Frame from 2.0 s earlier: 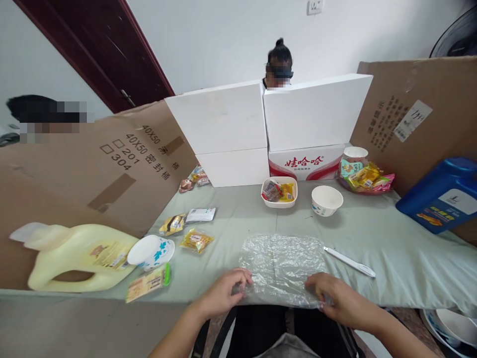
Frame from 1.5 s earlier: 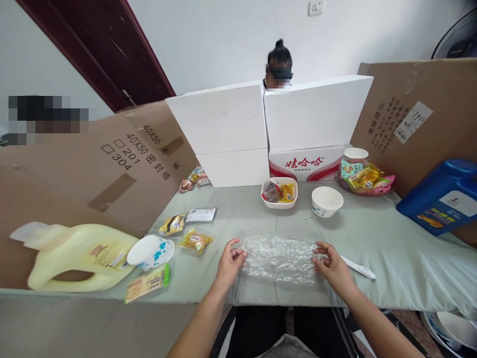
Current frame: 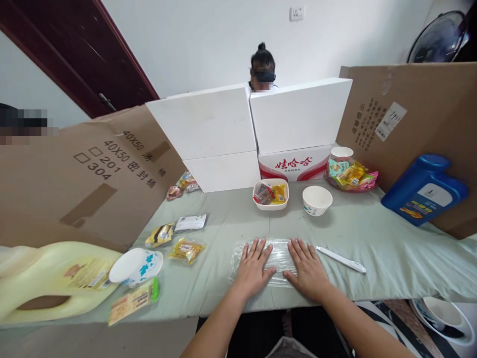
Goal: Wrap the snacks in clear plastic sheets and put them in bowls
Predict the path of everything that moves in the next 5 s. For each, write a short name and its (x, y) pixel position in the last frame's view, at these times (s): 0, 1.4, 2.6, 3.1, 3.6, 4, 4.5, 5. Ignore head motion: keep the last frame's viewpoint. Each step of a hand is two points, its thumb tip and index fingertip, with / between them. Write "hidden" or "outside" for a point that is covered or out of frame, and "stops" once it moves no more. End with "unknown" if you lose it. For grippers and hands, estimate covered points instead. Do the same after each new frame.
clear plastic sheet: (274, 263) (273, 261) (272, 254) (276, 268) (277, 274) (277, 266) (276, 264) (279, 266)
left hand: (274, 268)/(272, 245) (232, 263)/(237, 262) (271, 266)/(267, 245) (256, 270)/(254, 254) (281, 310)/(284, 285) (283, 318)/(277, 276) (280, 306)/(288, 291) (273, 267)/(274, 266)
right hand: (283, 272)/(287, 245) (308, 261)/(306, 263) (275, 270)/(276, 246) (302, 303)/(300, 275) (315, 306)/(297, 294) (293, 276)/(287, 280) (275, 248)/(274, 240) (278, 244)/(277, 236)

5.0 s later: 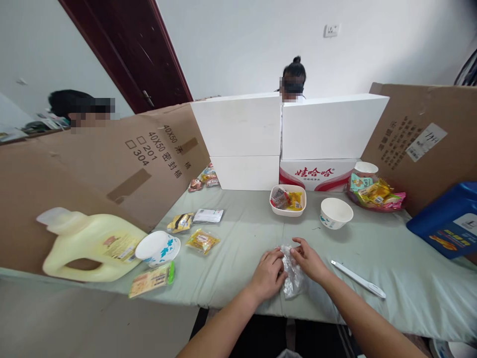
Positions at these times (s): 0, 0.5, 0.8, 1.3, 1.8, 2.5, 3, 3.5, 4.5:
clear plastic sheet: (291, 272) (292, 272) (291, 265) (295, 271) (295, 276) (294, 281) (288, 270) (294, 271) (297, 261)
left hand: (285, 272)/(287, 271) (281, 273)/(293, 260) (286, 274)/(296, 260) (288, 272)/(294, 255) (292, 284)/(297, 285) (282, 279)/(295, 281) (279, 276)/(287, 249) (285, 276)/(289, 278) (278, 269)/(283, 259)
right hand: (291, 250)/(291, 242) (303, 294)/(291, 273) (301, 286)/(295, 272) (304, 306)/(295, 288) (302, 317)/(294, 297) (300, 316)/(293, 317) (293, 261)/(291, 264) (301, 258)/(300, 256) (304, 258)/(299, 261)

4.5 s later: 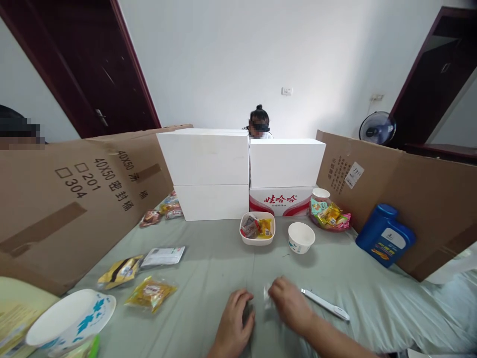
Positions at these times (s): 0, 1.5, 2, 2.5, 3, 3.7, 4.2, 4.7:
clear plastic sheet: hidden (209, 239) (267, 318) (259, 323) (230, 317) (279, 337) (271, 346) (260, 329)
white snack packet: (163, 257) (207, 240) (264, 318) (258, 324) (260, 314) (260, 314) (271, 306) (261, 292)
white utility knife: (326, 304) (317, 301) (315, 298) (289, 320) (340, 309) stops
left hand: (249, 314)/(254, 299) (207, 247)/(206, 237) (259, 329)/(265, 314) (256, 346)/(264, 338) (215, 309)/(216, 309) outside (260, 328)/(268, 308) (243, 299)/(251, 283)
right hand: (276, 293)/(272, 298) (322, 309)/(316, 298) (316, 301)/(308, 292) (295, 320)/(284, 321) (296, 320)/(292, 306) (322, 312)/(313, 309) (287, 347)/(284, 350) (282, 299)/(276, 281)

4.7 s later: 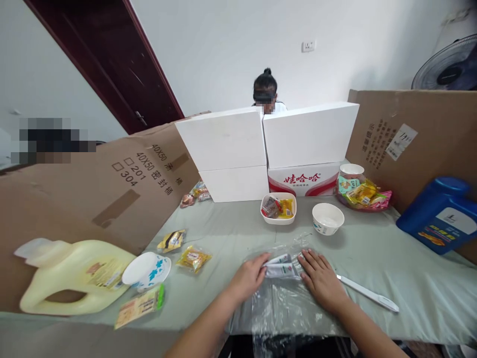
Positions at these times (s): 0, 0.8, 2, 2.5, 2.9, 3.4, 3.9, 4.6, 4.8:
clear plastic sheet: (282, 296) (283, 289) (286, 301) (280, 303) (275, 290) (272, 290) (271, 278) (275, 292) (276, 295)
white snack packet: (280, 266) (279, 206) stops
left hand: (265, 270)/(271, 257) (283, 236)/(287, 229) (245, 320)/(255, 319) (242, 302)/(247, 307) (244, 282)/(247, 289) (240, 274)/(242, 278) (245, 268)/(249, 271) (244, 272)/(247, 271) (243, 273)/(246, 270)
right hand: (302, 274)/(297, 257) (303, 275)/(297, 257) (324, 323)/(316, 283) (317, 320)/(312, 323) (307, 302)/(308, 311) (307, 287)/(310, 296) (293, 257)/(292, 260) (306, 273)/(305, 264) (310, 277)/(306, 266)

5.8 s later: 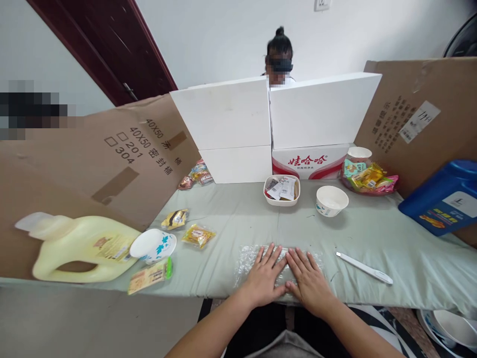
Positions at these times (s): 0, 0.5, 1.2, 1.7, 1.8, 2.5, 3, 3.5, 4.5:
clear plastic sheet: (282, 268) (270, 272) (281, 267) (284, 267) (284, 267) (283, 268) (299, 276) (290, 252) (290, 251)
left hand: (287, 287)/(288, 255) (244, 298)/(248, 271) (243, 266)/(248, 266) (249, 255)/(249, 257) (251, 254)/(248, 253) (261, 274)/(257, 249) (284, 270)/(287, 257) (285, 274)/(295, 266) (284, 246)/(291, 243)
right hand: (289, 279)/(285, 255) (290, 281)/(288, 256) (321, 274)/(316, 275) (319, 269)/(317, 257) (319, 268)/(319, 257) (313, 295)/(311, 266) (338, 316)/(324, 311) (292, 239)/(288, 240) (295, 238)/(293, 229)

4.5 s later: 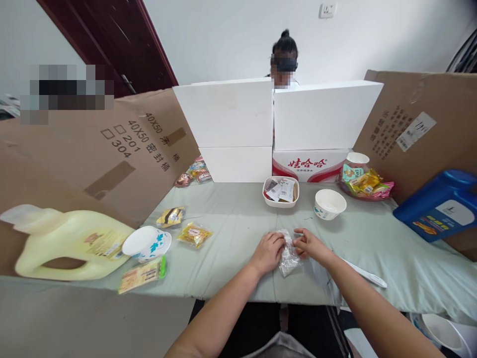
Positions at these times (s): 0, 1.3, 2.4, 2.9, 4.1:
clear plastic sheet: (288, 254) (293, 258) (291, 245) (294, 255) (294, 244)
left hand: (282, 248)/(288, 245) (287, 257)/(291, 257) (284, 252)/(291, 251) (279, 256)/(290, 252) (285, 249)/(290, 248)
right hand: (293, 241)/(291, 231) (297, 284)/(292, 279) (293, 235)/(294, 236) (299, 271)/(291, 271) (304, 234)/(304, 233)

